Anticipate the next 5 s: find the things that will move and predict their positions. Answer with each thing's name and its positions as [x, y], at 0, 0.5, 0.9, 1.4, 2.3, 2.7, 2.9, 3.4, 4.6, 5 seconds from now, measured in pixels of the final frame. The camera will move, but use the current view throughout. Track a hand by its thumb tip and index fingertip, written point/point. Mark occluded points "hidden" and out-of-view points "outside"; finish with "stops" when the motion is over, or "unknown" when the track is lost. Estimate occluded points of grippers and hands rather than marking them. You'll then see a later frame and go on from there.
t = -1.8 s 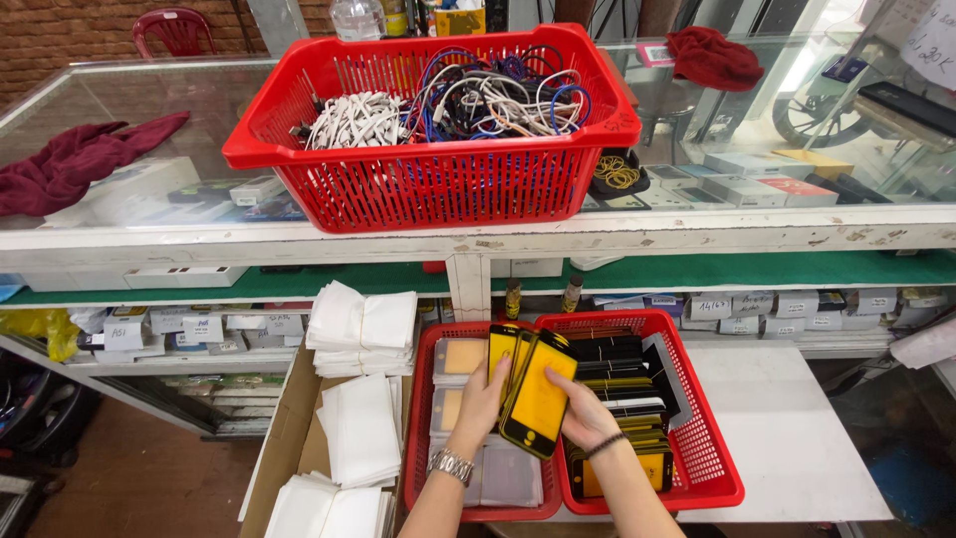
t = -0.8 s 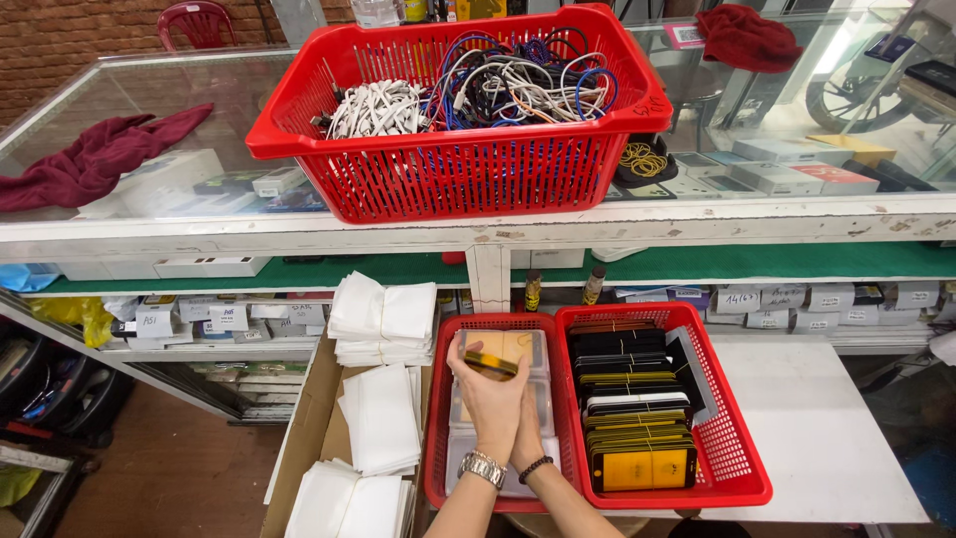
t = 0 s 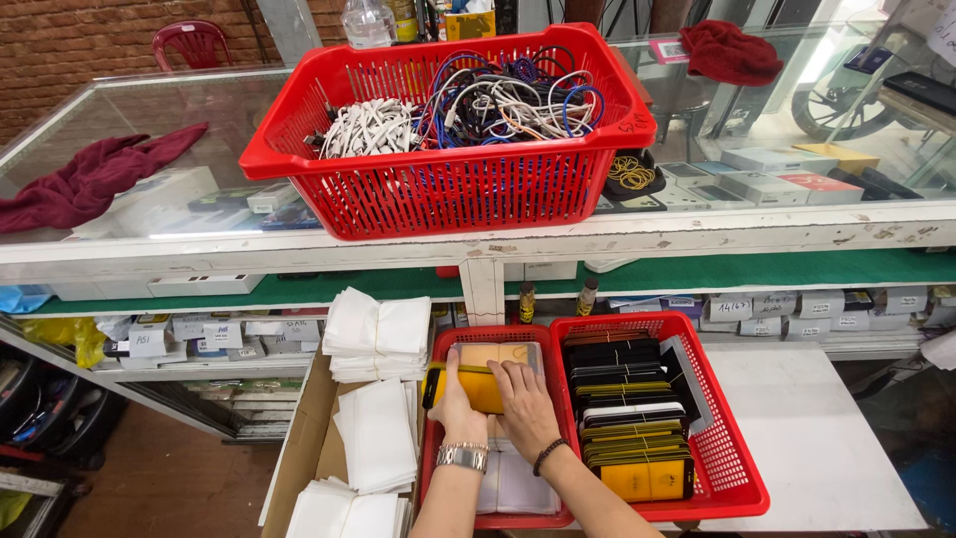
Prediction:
stack of yellow and black screen protectors: [471, 389] [458, 397] [462, 412] [469, 413] [468, 431] [475, 409] [485, 405] [639, 416] [627, 397] [627, 397]
stack of sleeved screen protectors: [494, 416] [494, 416] [494, 416] [494, 416] [494, 416] [494, 416] [494, 416] [494, 416] [479, 426] [478, 376]
left hand: [456, 355]/[447, 381] [455, 374]/[470, 374] [470, 393]/[492, 404] [464, 396]/[496, 381] [466, 412]/[499, 401] [495, 398]/[483, 378] [500, 395]/[496, 372] [614, 442]/[618, 405] [452, 379]/[452, 371] [432, 362]/[462, 356]
right hand: [501, 413]/[496, 359] [481, 391]/[494, 378] [503, 358]/[508, 357] [496, 367]/[496, 366] [514, 347]/[514, 355] [476, 418]/[481, 419] [522, 395]/[517, 396] [645, 384]/[641, 390] [499, 447]/[511, 393] [482, 370]/[505, 346]

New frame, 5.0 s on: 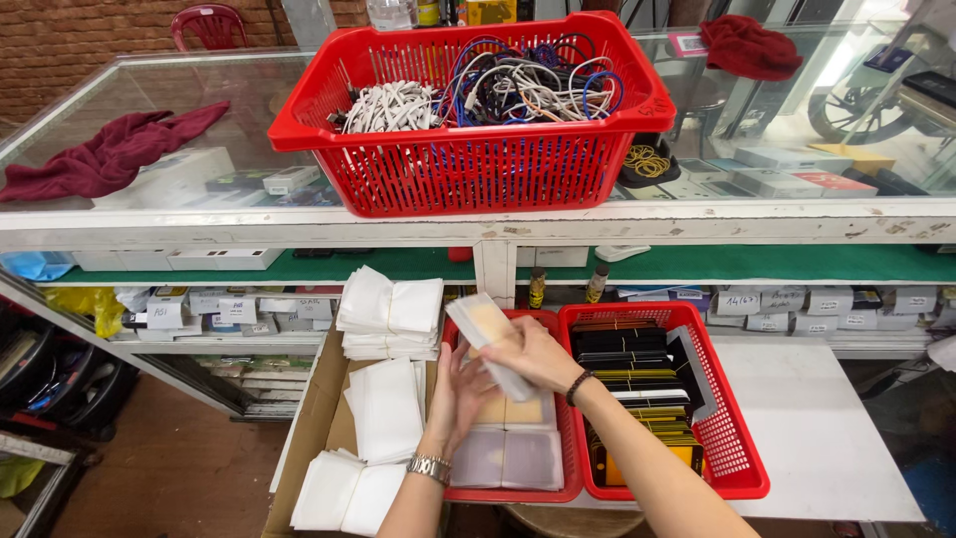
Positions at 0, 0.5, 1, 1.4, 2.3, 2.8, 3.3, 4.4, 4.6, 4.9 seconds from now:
stack of sleeved screen protectors: [493, 344] [506, 385] [488, 418] [482, 414] [510, 390] stops
yellow screen protector with logo: hidden hidden hidden hidden [507, 364] [516, 359] [618, 344] stops
translucent white sleeve: hidden hidden hidden hidden [504, 364] [510, 382] [494, 391] hidden hidden hidden
yellow and black screen protector: hidden hidden hidden hidden hidden hidden hidden [504, 358] [518, 347] [548, 360]
translucent white sleeve: hidden hidden hidden hidden hidden hidden hidden [503, 353] [521, 364] [541, 381]
left hand: [440, 344]/[470, 341] [504, 401]/[504, 374] [488, 438]/[481, 387] [467, 437]/[473, 389] [493, 354]/[480, 342] [520, 367]/[524, 367] [497, 364]/[497, 365] [505, 330]/[511, 328] [522, 342]/[526, 341] [548, 375]/[549, 377]
right hand: [489, 353]/[512, 332] [497, 374]/[506, 373] [539, 320]/[536, 323] [485, 369]/[486, 336] [511, 367]/[518, 357] [538, 349]/[536, 344] [652, 329]/[671, 329] [514, 373]/[512, 364] [524, 374]/[520, 362] [568, 325]/[564, 323]

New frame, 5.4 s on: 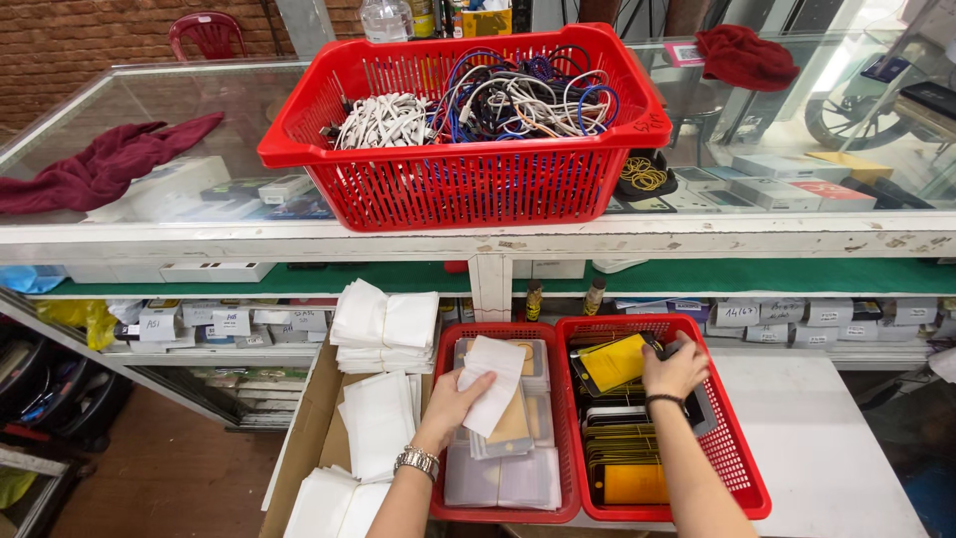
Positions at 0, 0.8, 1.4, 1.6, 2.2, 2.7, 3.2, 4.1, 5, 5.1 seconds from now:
translucent white sleeve: [488, 384] [467, 397] [380, 423] [380, 423] [380, 423] hidden hidden hidden hidden hidden
yellow and black screen protector: hidden hidden [510, 368] [500, 372] [518, 404] [627, 357] [628, 355] [628, 355] hidden hidden
translucent white sleeve: hidden hidden [510, 367] [499, 369] [518, 401] [418, 413] [379, 424] [379, 424] hidden hidden
yellow screen protector with logo: hidden hidden hidden hidden hidden [493, 403] [501, 397] [512, 398] [620, 350] [620, 350]
translucent white sleeve: hidden hidden hidden hidden hidden [493, 402] [501, 396] [512, 397] [376, 421] [376, 425]
left hand: [492, 376]/[492, 377] [457, 388]/[458, 380] [474, 359]/[453, 343] [502, 344]/[508, 345] [536, 385]/[532, 390] [425, 384]/[409, 386] [432, 372]/[411, 357] [529, 387]/[525, 388] [395, 376]/[347, 370] [427, 374]/[390, 360]
right hand: [646, 334]/[679, 325] [486, 364]/[501, 333] [521, 369]/[527, 364] [525, 350]/[527, 342] [540, 361]/[538, 352] [655, 336]/[681, 320] [497, 399]/[530, 388] [534, 363]/[529, 357] [517, 391]/[541, 375] [490, 403]/[527, 383]

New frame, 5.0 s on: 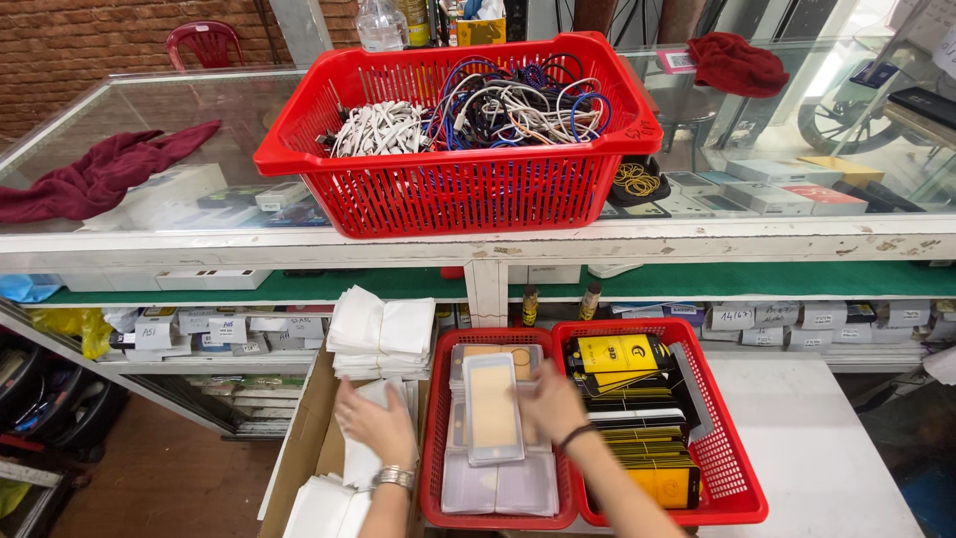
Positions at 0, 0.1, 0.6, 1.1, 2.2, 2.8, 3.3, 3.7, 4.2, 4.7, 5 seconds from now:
yellow and black screen protector: [493, 407] [492, 405] [490, 388] [507, 413] [622, 355] [622, 355] [622, 355] hidden hidden hidden hidden
translucent white sleeve: [493, 405] [492, 403] [490, 384] [507, 410] [369, 428] [369, 428] [369, 428] hidden hidden hidden hidden
yellow and black screen protector: hidden hidden hidden hidden [495, 404] [492, 393] [505, 410] [619, 351] stops
translucent white sleeve: hidden hidden hidden hidden [495, 402] [492, 390] [505, 407] [443, 404] [372, 431] stops
yellow and black screen protector: hidden hidden hidden hidden hidden hidden hidden hidden [491, 406] [512, 378] [498, 393]
translucent white sleeve: hidden hidden hidden hidden hidden hidden hidden hidden [491, 405] [512, 377] [498, 391]
left hand: [392, 382]/[344, 376] [424, 380]/[387, 367] [492, 353]/[498, 358] [521, 388]/[515, 397] [438, 384]/[432, 376] [503, 377]/[506, 379] [523, 399]/[519, 401] [448, 385]/[440, 379] [402, 382]/[381, 375] [475, 365]/[459, 357] [502, 371]/[505, 371]
right hand: [514, 396]/[538, 380] [487, 409]/[524, 388] [513, 374]/[512, 365] [529, 371]/[527, 365] [492, 407]/[528, 386] [532, 342]/[530, 329] [521, 367]/[521, 358] [662, 324]/[669, 321] [543, 358]/[554, 350] [518, 379]/[526, 370] [526, 338]/[522, 330]

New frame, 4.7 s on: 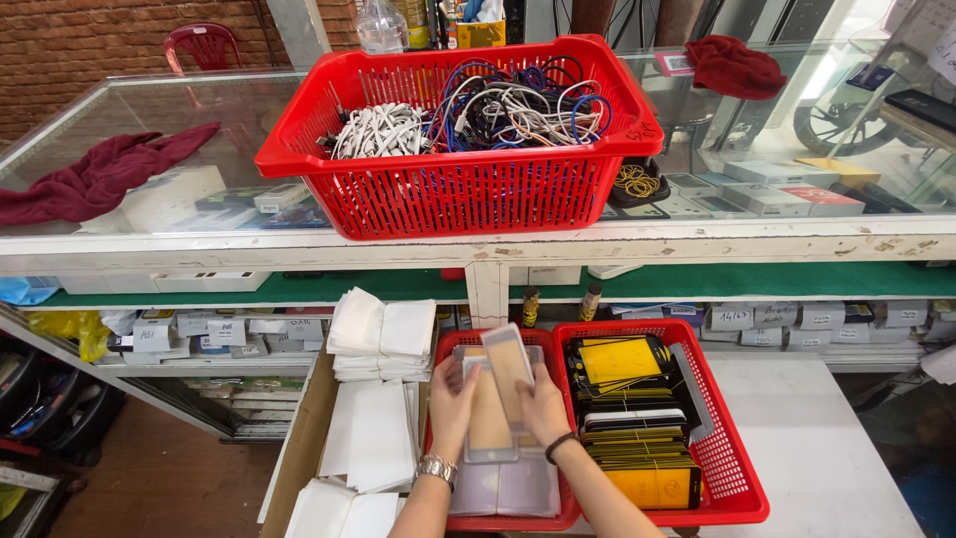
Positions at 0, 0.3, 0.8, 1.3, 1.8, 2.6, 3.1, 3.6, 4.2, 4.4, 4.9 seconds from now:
yellow and black screen protector: [512, 380] [499, 394] [514, 405] [620, 352] [625, 354] [625, 354] [625, 354] hidden hidden hidden hidden
translucent white sleeve: [512, 378] [499, 393] [511, 408] [395, 426] [377, 433] [377, 433] [377, 433] [377, 433] hidden hidden hidden
yellow and black screen protector: hidden hidden hidden [488, 409] [489, 405] [501, 400] [521, 402] [620, 326] [624, 359] stops
translucent white sleeve: hidden hidden hidden [488, 408] [489, 403] [501, 400] [510, 424] [502, 415] [376, 425] [378, 434] [378, 434]
left hand: [475, 367]/[459, 359] [502, 373]/[506, 372] [520, 387]/[517, 392] [401, 400]/[386, 405] [471, 385]/[457, 371] [519, 390]/[519, 382] [532, 405]/[527, 409] [514, 401]/[510, 404] [392, 397]/[355, 387] [443, 384]/[433, 379] [507, 373]/[511, 374]
right hand: [518, 380]/[525, 372] [526, 340]/[522, 331] [540, 362]/[544, 350] [651, 336]/[676, 326] [487, 418]/[526, 400] [520, 348]/[517, 346] [541, 351]/[543, 348] [654, 316]/[658, 307] [513, 388]/[533, 386] [494, 411]/[511, 397] [531, 346]/[532, 339]

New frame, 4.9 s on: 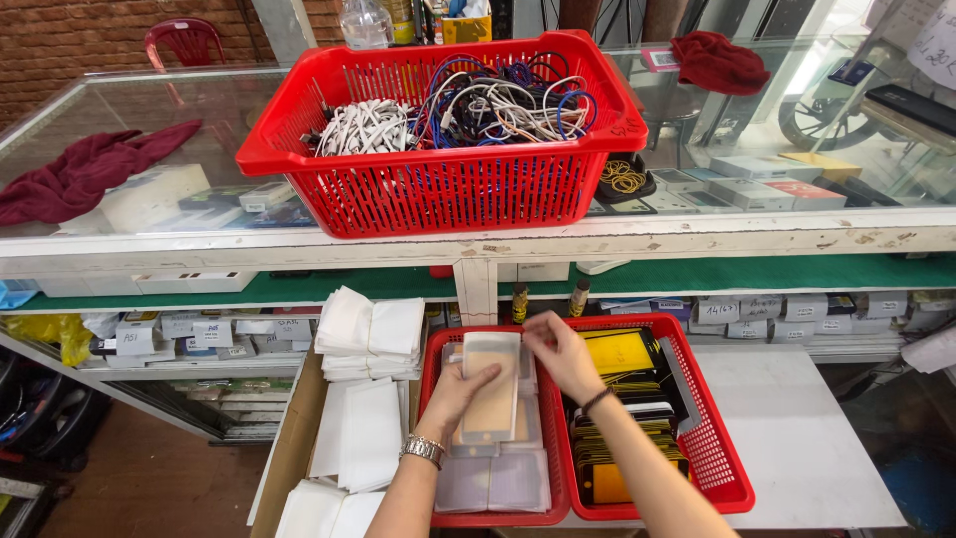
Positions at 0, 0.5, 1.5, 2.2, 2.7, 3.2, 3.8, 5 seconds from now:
yellow and black screen protector: [488, 389] [496, 399] [612, 349] [612, 349] [612, 349] [612, 349] [612, 349] hidden
translucent white sleeve: [488, 386] [496, 396] [368, 426] [368, 432] [368, 432] [368, 432] [368, 432] hidden
yellow and black screen protector: hidden hidden [472, 405] [480, 387] [493, 401] [498, 406] [499, 406] [615, 351]
translucent white sleeve: hidden hidden [472, 404] [480, 384] [493, 398] [498, 408] [499, 405] [364, 423]
left hand: [498, 369]/[502, 371] [513, 386]/[511, 390] [387, 394]/[352, 385] [485, 360]/[487, 361] [510, 387]/[507, 387] [515, 393]/[515, 396] [520, 394]/[512, 395] [372, 393]/[337, 390]
right hand: [522, 342]/[522, 335] [522, 361]/[517, 358] [541, 360]/[540, 359] [496, 386]/[490, 389] [519, 354]/[513, 349] [522, 356]/[514, 352] [528, 360]/[525, 355] [554, 343]/[559, 337]

